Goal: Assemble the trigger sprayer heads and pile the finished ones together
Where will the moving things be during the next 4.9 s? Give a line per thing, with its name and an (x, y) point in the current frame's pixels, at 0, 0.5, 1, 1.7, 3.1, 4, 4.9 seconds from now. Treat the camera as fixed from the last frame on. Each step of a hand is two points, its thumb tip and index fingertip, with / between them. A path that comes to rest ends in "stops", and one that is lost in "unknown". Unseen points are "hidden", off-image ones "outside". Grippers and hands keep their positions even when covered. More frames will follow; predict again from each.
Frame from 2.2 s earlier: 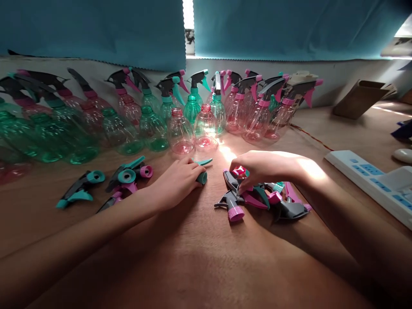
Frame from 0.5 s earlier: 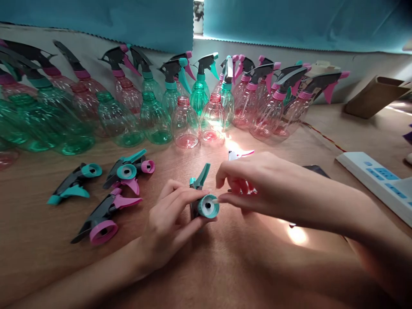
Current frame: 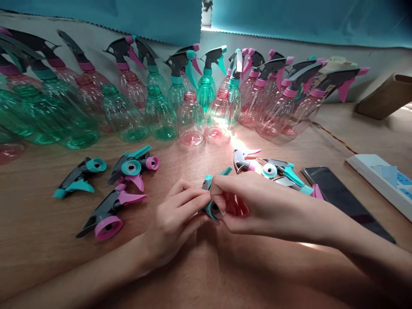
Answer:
grey and teal trigger sprayer head: (210, 203) (211, 200) (218, 211) (213, 204) (203, 194) (206, 195) (207, 193)
small white gasket ring: hidden hidden hidden (220, 209) hidden (221, 195) (212, 195)
left hand: (209, 212)/(217, 206) (210, 212)/(217, 207) (217, 223)/(227, 214) (213, 218)/(217, 213) (205, 207)/(212, 196) stops
right hand: (231, 217)/(232, 216) (228, 218)/(231, 214) (232, 218)/(240, 213) (226, 211)/(233, 207) (217, 207)/(221, 200) (224, 196)/(223, 191) (221, 189)/(217, 191)

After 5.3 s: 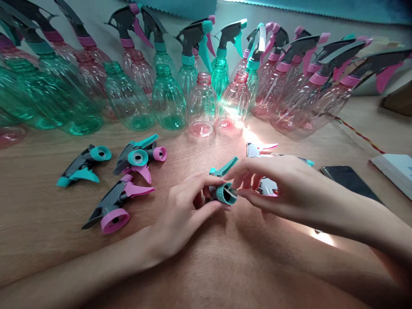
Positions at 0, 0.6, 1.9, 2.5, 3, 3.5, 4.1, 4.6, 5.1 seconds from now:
grey and teal trigger sprayer head: (220, 189) (221, 190) (221, 192) (221, 191) (217, 184) (215, 185) (213, 192) (202, 226) (139, 190)
small white gasket ring: (229, 193) (229, 195) (224, 196) (228, 196) (220, 189) (222, 191) (222, 204) (207, 244) (139, 199)
left hand: (220, 203)/(227, 186) (220, 204)/(228, 186) (216, 203)/(226, 190) (219, 204)/(230, 188) (219, 199)/(226, 183) (221, 203)/(225, 188) (216, 215)/(227, 202) (200, 268)/(211, 236) (110, 224)/(127, 196)
right hand: (243, 195)/(229, 187) (241, 200)/(225, 172) (234, 202)/(217, 160) (243, 198)/(221, 168) (230, 189)/(223, 164) (244, 196)/(232, 192) (235, 214)/(233, 212) (225, 260)/(229, 276) (229, 250)/(226, 249)

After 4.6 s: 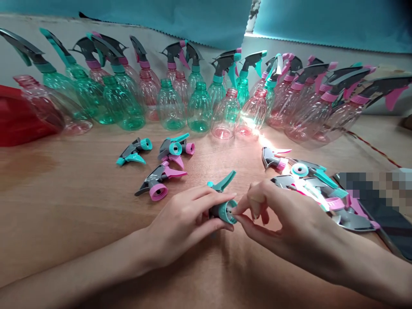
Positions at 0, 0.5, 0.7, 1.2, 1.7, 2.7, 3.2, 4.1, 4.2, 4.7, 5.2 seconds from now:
grey and teal trigger sprayer head: (223, 206) (173, 173) (160, 163) (158, 161) (154, 155) stops
grey and pink trigger sprayer head: (285, 183) (285, 183) (285, 183) (285, 183) (285, 183) (276, 182) (265, 182) (238, 196) (237, 196) (234, 195) (222, 185)
grey and pink trigger sprayer head: (270, 159) (270, 159) (270, 159) (270, 159) (270, 159) (270, 159) (270, 159) (270, 159) (270, 159) (270, 159) (260, 153)
small white gasket ring: (230, 212) (177, 175) (165, 165) (161, 161) (157, 157) stops
left hand: (228, 221)/(237, 200) (168, 181)/(179, 165) (156, 167)/(166, 154) (175, 159)/(183, 158) (253, 182)/(252, 179) (245, 191)/(243, 171) (233, 194)/(236, 176) (234, 202)/(237, 195) (232, 202)/(237, 196) (236, 210)/(250, 200) (223, 190)/(231, 180)
right hand: (247, 219)/(253, 220) (247, 221)/(245, 220) (252, 220)/(246, 220) (281, 212)/(271, 210) (293, 200)/(291, 162) (267, 197)/(258, 165) (256, 198)/(248, 163) (234, 222)/(212, 174) (235, 226)/(210, 170) (257, 167)/(249, 143) (251, 178)/(250, 168)

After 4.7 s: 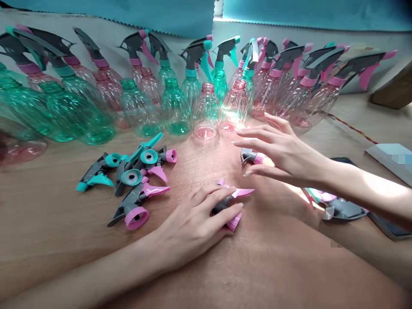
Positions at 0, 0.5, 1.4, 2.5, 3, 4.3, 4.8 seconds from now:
grey and pink trigger sprayer head: (225, 207) (210, 199) (204, 194) (202, 194) (207, 197) (207, 195) (204, 193)
grey and pink trigger sprayer head: (250, 156) (248, 152) (241, 200) (250, 190) stops
small white gasket ring: hidden (219, 199) (212, 193) (210, 192) (212, 195) hidden hidden
left hand: (230, 224)/(243, 211) (213, 205)/(219, 193) (211, 199)/(206, 182) (209, 197)/(210, 182) (207, 201)/(214, 195) (202, 197)/(209, 197) (204, 193)/(208, 185)
right hand: (246, 173)/(234, 145) (241, 182)/(239, 170) (252, 232)/(234, 191) (219, 192)/(226, 191) (218, 199)/(227, 198) (226, 203)/(222, 196) (217, 197)/(220, 191)

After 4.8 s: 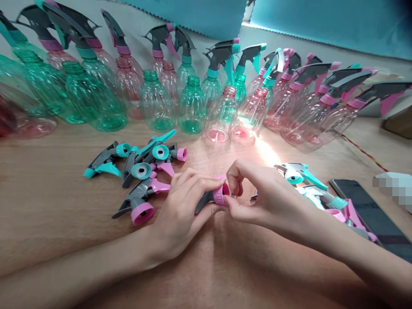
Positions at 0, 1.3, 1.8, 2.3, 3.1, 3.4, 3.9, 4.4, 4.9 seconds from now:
grey and pink trigger sprayer head: (215, 197) (217, 197) (214, 195) (211, 194) (216, 187) (216, 188) (218, 189) (217, 191) (217, 195)
small white gasket ring: hidden hidden (243, 171) (240, 181) (235, 194) (234, 193) (237, 203) (232, 194) (219, 197)
left hand: (216, 197)/(222, 190) (219, 199)/(226, 191) (222, 201)/(225, 184) (218, 199)/(224, 178) (221, 196)/(223, 180) (221, 198)/(222, 184) (221, 200)/(224, 189) (225, 201)/(226, 189) (225, 203)/(228, 190)
right hand: (231, 203)/(236, 198) (238, 201)/(243, 221) (253, 178)/(258, 184) (240, 184)/(250, 194) (232, 187)/(238, 197) (229, 188)/(234, 195) (231, 199)/(250, 206) (231, 189)/(241, 197) (222, 192)/(241, 201)

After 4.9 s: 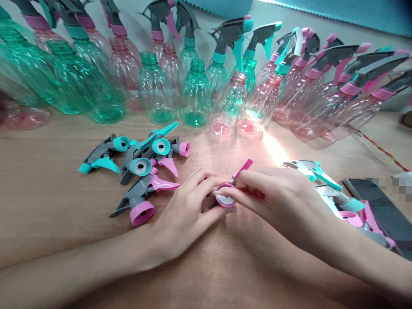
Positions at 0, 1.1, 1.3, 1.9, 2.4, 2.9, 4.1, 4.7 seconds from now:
grey and pink trigger sprayer head: (223, 195) (225, 198) (226, 199) (225, 200) (223, 197) (226, 203) (99, 171) (92, 174)
grey and pink trigger sprayer head: (277, 204) (277, 204) (277, 204) (277, 204) (277, 204) (277, 204) (277, 204) (286, 200)
small white gasket ring: (225, 198) (228, 199) (232, 201) (231, 202) (227, 198) (232, 206) (103, 175) hidden
left hand: (231, 204)/(235, 190) (229, 207)/(238, 193) (227, 208)/(236, 197) (230, 209)/(237, 192) (226, 204)/(233, 192) (227, 211)/(238, 200) (111, 184)/(107, 157) (150, 203)/(179, 194)
right hand: (229, 192)/(249, 202) (243, 211)/(248, 208) (249, 213)/(254, 216) (257, 211)/(259, 222) (235, 209)/(237, 209) (242, 213)/(238, 217) (248, 202)/(243, 190) (292, 210)/(284, 202)

